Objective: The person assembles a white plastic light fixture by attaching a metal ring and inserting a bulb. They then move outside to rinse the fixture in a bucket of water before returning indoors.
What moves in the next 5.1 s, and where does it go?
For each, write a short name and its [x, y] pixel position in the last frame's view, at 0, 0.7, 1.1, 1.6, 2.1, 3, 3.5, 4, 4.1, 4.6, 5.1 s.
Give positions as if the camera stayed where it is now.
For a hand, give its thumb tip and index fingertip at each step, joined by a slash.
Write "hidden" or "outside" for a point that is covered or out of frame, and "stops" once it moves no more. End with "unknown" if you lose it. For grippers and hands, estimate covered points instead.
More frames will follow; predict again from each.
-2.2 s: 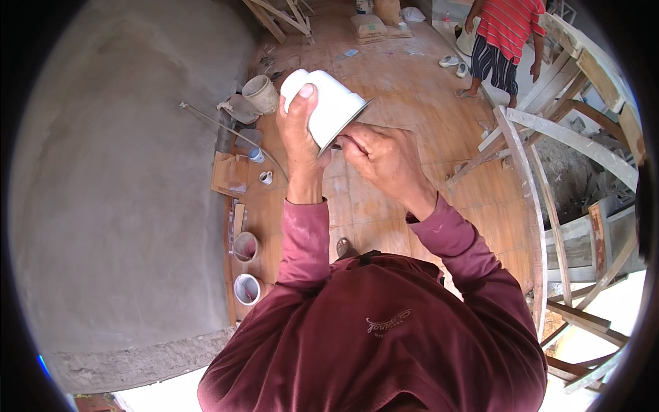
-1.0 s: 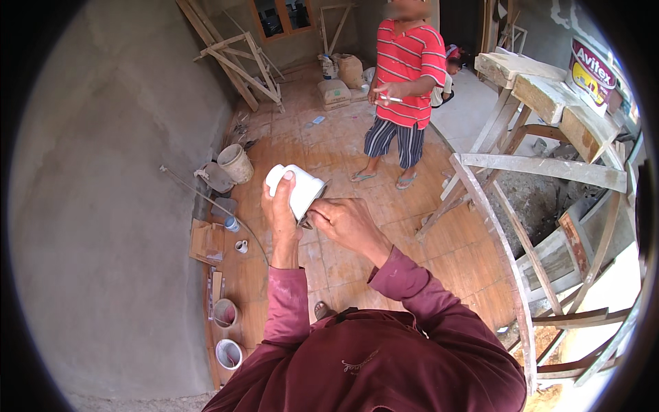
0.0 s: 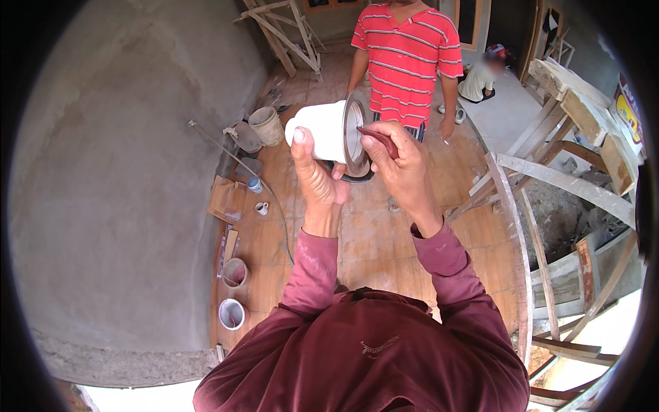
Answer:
white plastic fixture with metal rim: [332, 133] [355, 135] [366, 154] [368, 158] [372, 164] [372, 164] [366, 170] [360, 177] [360, 175] [363, 180] [367, 189]
black rubber ring: [355, 174] [355, 185] [354, 193] [352, 203] [349, 205] hidden hidden hidden hidden hidden hidden
folded reddish-brown sandpaper strip: [379, 139] [396, 118] [397, 128] [374, 123] [381, 128] [391, 133] [396, 136] [387, 143] [391, 144] [390, 147] [389, 158]
left hand: [295, 129]/[319, 115] [323, 125]/[340, 125] [381, 189]/[360, 136] [368, 180]/[367, 140] [371, 187]/[370, 144] [380, 193]/[368, 135] [371, 203]/[355, 138] [368, 213]/[350, 141] [368, 210]/[351, 141] [370, 211]/[354, 143] [370, 219]/[360, 155]
right hand: [362, 141]/[371, 131] [383, 119]/[383, 110] [388, 132]/[392, 123] [381, 131]/[387, 124] [387, 135]/[393, 127] [392, 146]/[391, 133] [381, 144]/[383, 138] [382, 154]/[384, 149] [384, 155]/[386, 151] [381, 157]/[386, 154] [381, 168]/[385, 162]

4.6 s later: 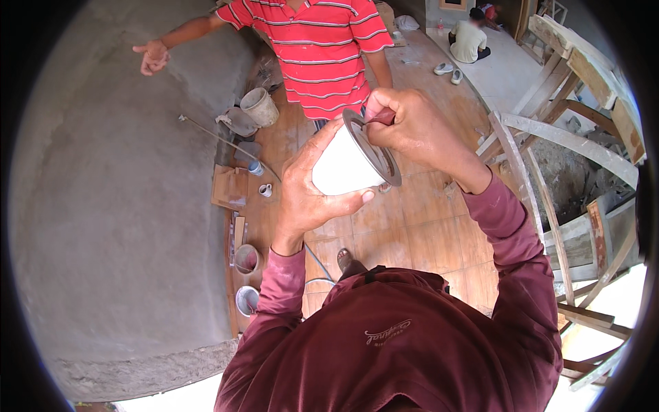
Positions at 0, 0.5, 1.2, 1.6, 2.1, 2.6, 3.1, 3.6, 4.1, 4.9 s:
white plastic fixture with metal rim: [353, 159] [360, 167] [348, 164] [351, 171] [359, 188] [355, 166] [366, 155] [365, 155] [370, 166] [371, 180]
black rubber ring: hidden hidden hidden [345, 210] [369, 237] [345, 205] [334, 126] [332, 129] [330, 132] [354, 222]
folded reddish-brown sandpaper strip: [381, 117] [381, 130] [373, 132] [363, 130] [361, 139] [375, 128] [396, 129] [391, 133] [401, 151] [397, 147]
left hand: [365, 192]/[339, 119] [367, 199]/[348, 131] [356, 200]/[334, 132] [339, 190]/[349, 140] [326, 193]/[340, 152] [342, 187]/[352, 139] [372, 185]/[362, 123] [370, 190]/[359, 127] [377, 205]/[366, 134] [344, 177]/[352, 157]
right hand: [372, 130]/[377, 126] [374, 141]/[378, 135] [364, 137]/[369, 128] [355, 134]/[360, 125] [349, 149]/[358, 137] [361, 136]/[367, 130] [382, 139]/[386, 137] [379, 139]/[376, 133] [389, 158]/[380, 155] [395, 151]/[387, 131]

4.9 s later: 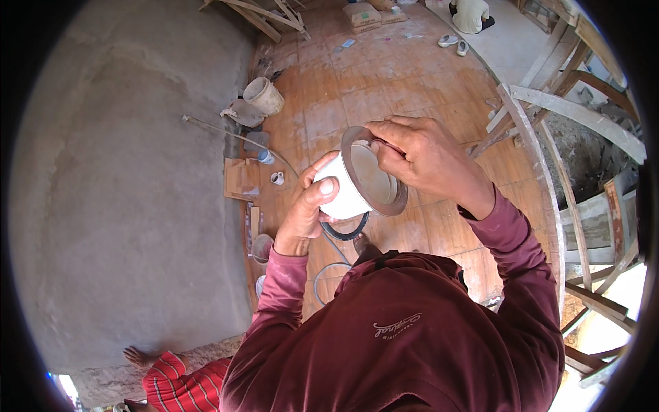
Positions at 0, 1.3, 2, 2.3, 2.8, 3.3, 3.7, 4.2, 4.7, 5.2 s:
white plastic fixture with metal rim: [360, 178] [374, 180] [374, 185] [370, 193] [344, 161] [308, 159] [289, 168] [311, 150] [314, 160] [324, 150]
black rubber ring: [344, 226] [347, 229] [363, 237] [368, 248] [355, 219] [347, 199] [347, 181] [341, 195] [331, 199] [339, 191]
folded reddish-brown sandpaper strip: [383, 142] [417, 148] [398, 135] [390, 129] [376, 121] [356, 156] [433, 186] [313, 155] hidden hidden
left hand: [326, 181]/[342, 153] [354, 196]/[359, 149] [335, 184]/[368, 168] [328, 177]/[381, 189] [276, 176]/[340, 155] [257, 180]/[301, 139] [271, 171]/[294, 140] [270, 147]/[307, 135] [280, 159]/[289, 147] [296, 138]/[297, 134]
right hand: [382, 147]/[371, 125] [403, 151]/[419, 145] [383, 157]/[390, 150] [371, 165]/[374, 159] [353, 130]/[352, 124] [360, 152]/[357, 159] [429, 171]/[424, 169] [326, 157]/[326, 151] [328, 176]/[317, 164] [336, 170]/[324, 162]

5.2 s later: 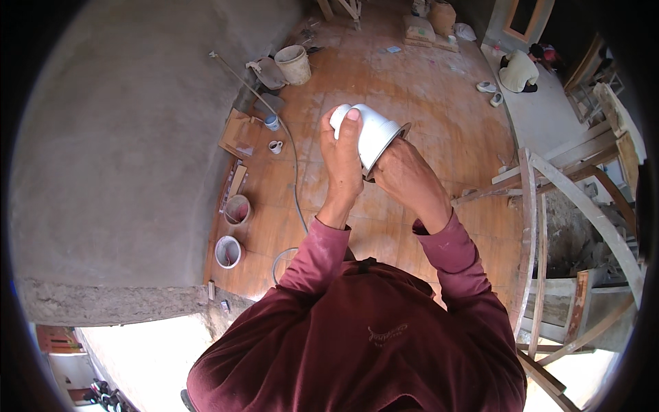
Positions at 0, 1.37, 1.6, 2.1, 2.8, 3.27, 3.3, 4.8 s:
white plastic fixture with metal rim: [371, 134] [368, 120] [352, 109] [372, 114] [376, 122] [361, 125] [362, 127] [353, 122]
black rubber ring: [369, 178] [383, 160] [370, 152] [378, 157] [377, 165] [372, 162] [372, 163] hidden
folded reddish-brown sandpaper strip: hidden hidden [372, 115] hidden hidden [364, 127] [369, 125] hidden
left hand: [354, 111]/[348, 108] [329, 104]/[365, 84] [309, 94]/[343, 90] [341, 87]/[370, 95] [347, 96]/[377, 102] [332, 103]/[357, 109] [329, 104]/[353, 109] [326, 104]/[352, 106]
right hand: [372, 157]/[363, 146] [372, 143]/[357, 132] [389, 144]/[385, 121] [388, 132]/[388, 130] [384, 137]/[385, 132] [371, 140]/[367, 141] [374, 137]/[370, 137] [355, 134]/[355, 144]

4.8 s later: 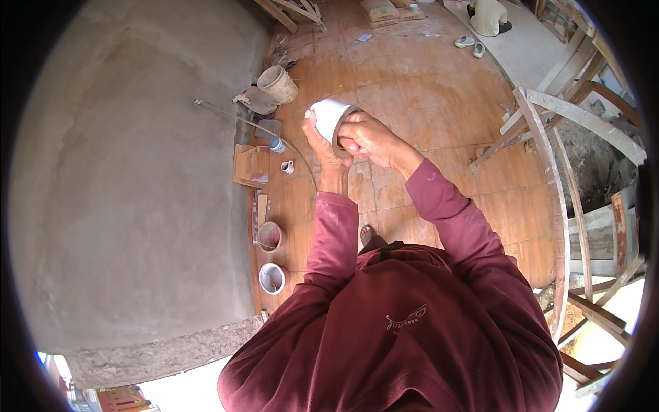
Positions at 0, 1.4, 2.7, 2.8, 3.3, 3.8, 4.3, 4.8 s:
white plastic fixture with metal rim: [333, 121] [294, 272] outside outside outside outside outside outside
black rubber ring: hidden [322, 270] outside outside outside outside outside outside
folded reddish-brown sandpaper strip: hidden [290, 247] [228, 391] [222, 394] [240, 374] [250, 411] outside outside
left hand: [301, 113]/[327, 106] [276, 288]/[284, 277] outside outside outside outside [299, 410]/outside outside
right hand: [335, 131]/[338, 141] [293, 255]/[288, 252] [231, 396]/[239, 394] [221, 395]/[229, 394] [240, 376]/[242, 373] [250, 410]/[250, 411] outside outside

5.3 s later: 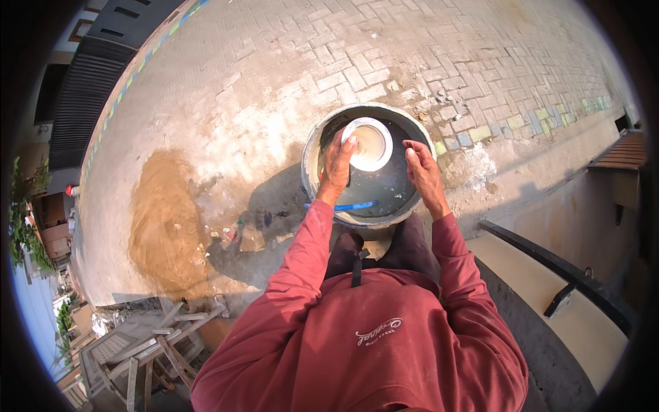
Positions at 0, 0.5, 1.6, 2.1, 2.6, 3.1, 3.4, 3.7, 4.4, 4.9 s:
white plastic fixture with metal rim: [366, 144] [334, 136] [291, 134] [298, 123] [301, 125] [296, 152] [329, 170] [345, 160] [350, 181] [350, 169]
black rubber ring: [347, 177] hidden [229, 131] [230, 125] [239, 144] hidden hidden hidden hidden hidden
folded reddish-brown sandpaper strip: [408, 145] [358, 108] [315, 92] [306, 75] [291, 72] [278, 68] hidden hidden hidden hidden
left hand: [353, 138]/[357, 128] [375, 161]/[309, 115] [325, 146]/[239, 117] [339, 140]/[250, 108] [343, 140]/[254, 116] [340, 166]/[261, 143] [376, 195]/[323, 154] [385, 178]/[336, 148] [392, 208]/[332, 164] [395, 192]/[323, 155]
right hand: [408, 151]/[403, 145] [363, 111]/[349, 118] [322, 89]/[325, 93] [315, 74]/[315, 80] [294, 67]/[297, 74] [279, 66]/[283, 69] [336, 102]/[337, 97] [336, 117]/[332, 107] [342, 151]/[336, 141] [343, 134]/[343, 131]

